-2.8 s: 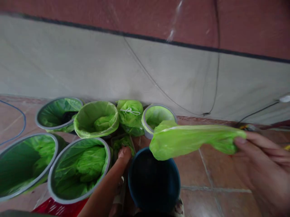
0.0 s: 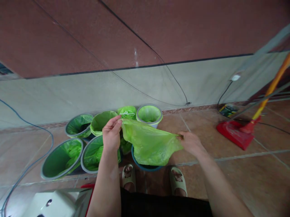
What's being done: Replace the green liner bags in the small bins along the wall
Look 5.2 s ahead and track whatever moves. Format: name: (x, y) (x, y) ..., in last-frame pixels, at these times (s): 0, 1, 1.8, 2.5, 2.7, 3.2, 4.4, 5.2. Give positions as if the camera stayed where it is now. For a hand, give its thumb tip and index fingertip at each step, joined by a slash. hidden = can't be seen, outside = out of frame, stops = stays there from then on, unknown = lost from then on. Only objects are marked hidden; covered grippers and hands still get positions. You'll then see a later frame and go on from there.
green plastic liner bag: (150, 143) (147, 138) (156, 138) (167, 157) (167, 157) (178, 146) (188, 135) (178, 133)
left hand: (122, 121)/(121, 117) (108, 124)/(105, 119) (114, 121)/(116, 123) (157, 126)/(160, 125) (160, 129)/(161, 123) (165, 152)/(162, 135) (142, 126)/(144, 125) (133, 132)/(135, 130)
right hand: (178, 137)/(176, 139) (191, 125)/(191, 123) (207, 123)/(209, 122) (160, 128)/(159, 128) (163, 127)/(160, 128) (193, 119)/(192, 119) (252, 119)/(254, 124) (244, 121)/(242, 123)

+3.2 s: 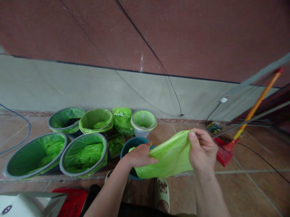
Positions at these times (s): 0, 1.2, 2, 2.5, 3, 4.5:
green plastic liner bag: (171, 157) (182, 147) (173, 143) (170, 139) (162, 142) (156, 160)
left hand: (157, 161)/(156, 143) (138, 131)/(140, 130) (128, 135)/(130, 134) (124, 134)/(126, 129) (128, 133)/(132, 132) (146, 134)/(148, 134)
right hand: (190, 132)/(189, 132) (240, 141)/(241, 145) (232, 141)/(231, 142) (226, 140)/(226, 141) (203, 137)/(212, 130) (156, 141)/(156, 145)

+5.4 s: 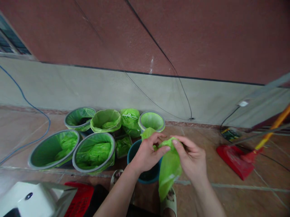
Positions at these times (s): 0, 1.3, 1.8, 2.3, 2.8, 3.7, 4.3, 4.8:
green plastic liner bag: (169, 164) (195, 163) (199, 159) (191, 142) (181, 117) (200, 152) (213, 171) (175, 141)
left hand: (168, 147)/(168, 141) (144, 142)/(144, 144) (136, 139)/(136, 139) (130, 126)/(129, 132) (128, 125)/(128, 126) (157, 143)/(158, 132) (153, 137)/(153, 129) (138, 128)/(135, 123)
right hand: (173, 142)/(170, 139) (237, 141)/(240, 136) unknown

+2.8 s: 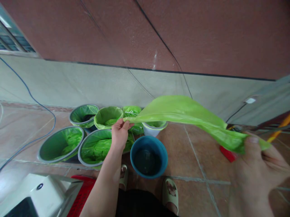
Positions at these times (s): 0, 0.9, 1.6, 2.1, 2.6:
green plastic liner bag: (186, 113) (204, 148) (217, 166) (179, 137) (202, 152)
left hand: (131, 121)/(131, 122) (160, 139)/(161, 129) (156, 133)/(156, 125) (141, 124)/(139, 119) (162, 132)/(161, 138)
right hand: (247, 138)/(246, 133) (166, 141)/(161, 136) (165, 151)/(164, 134) (184, 145)/(181, 143) (172, 142)/(168, 139)

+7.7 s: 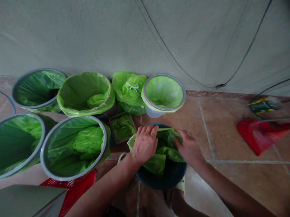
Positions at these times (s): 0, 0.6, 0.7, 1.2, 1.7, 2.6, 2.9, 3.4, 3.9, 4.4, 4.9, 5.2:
green plastic liner bag: (159, 151) (155, 146) (155, 145) (154, 146) (155, 147) (156, 148) (157, 155) (159, 158) (157, 153) (158, 152) (152, 149) (156, 154)
left hand: (155, 139)/(158, 128) (145, 126)/(146, 129) (143, 125)/(144, 128) (139, 132)/(140, 136) (135, 148)/(136, 142) (154, 168)/(157, 163) (137, 190)/(142, 193) (149, 184)/(151, 180) (163, 175)/(166, 173) (171, 173)/(169, 159) (164, 186)/(169, 175) (184, 172)/(178, 158)
right hand: (176, 138)/(173, 131) (170, 124)/(167, 124) (167, 122)/(165, 123) (171, 127)/(169, 129) (186, 143)/(182, 139) (182, 160)/(174, 158) (194, 172)/(186, 173) (194, 169)/(190, 177) (184, 180)/(186, 183) (193, 172)/(190, 169) (178, 154)/(175, 147) (179, 157)/(186, 146)

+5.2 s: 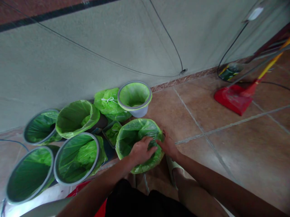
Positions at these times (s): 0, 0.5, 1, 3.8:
left hand: (156, 147)/(154, 139) (149, 124)/(150, 121) (145, 121)/(145, 113) (133, 116)/(131, 112)
right hand: (157, 139)/(163, 130) (158, 139)/(159, 131) (161, 128)/(161, 125) unknown

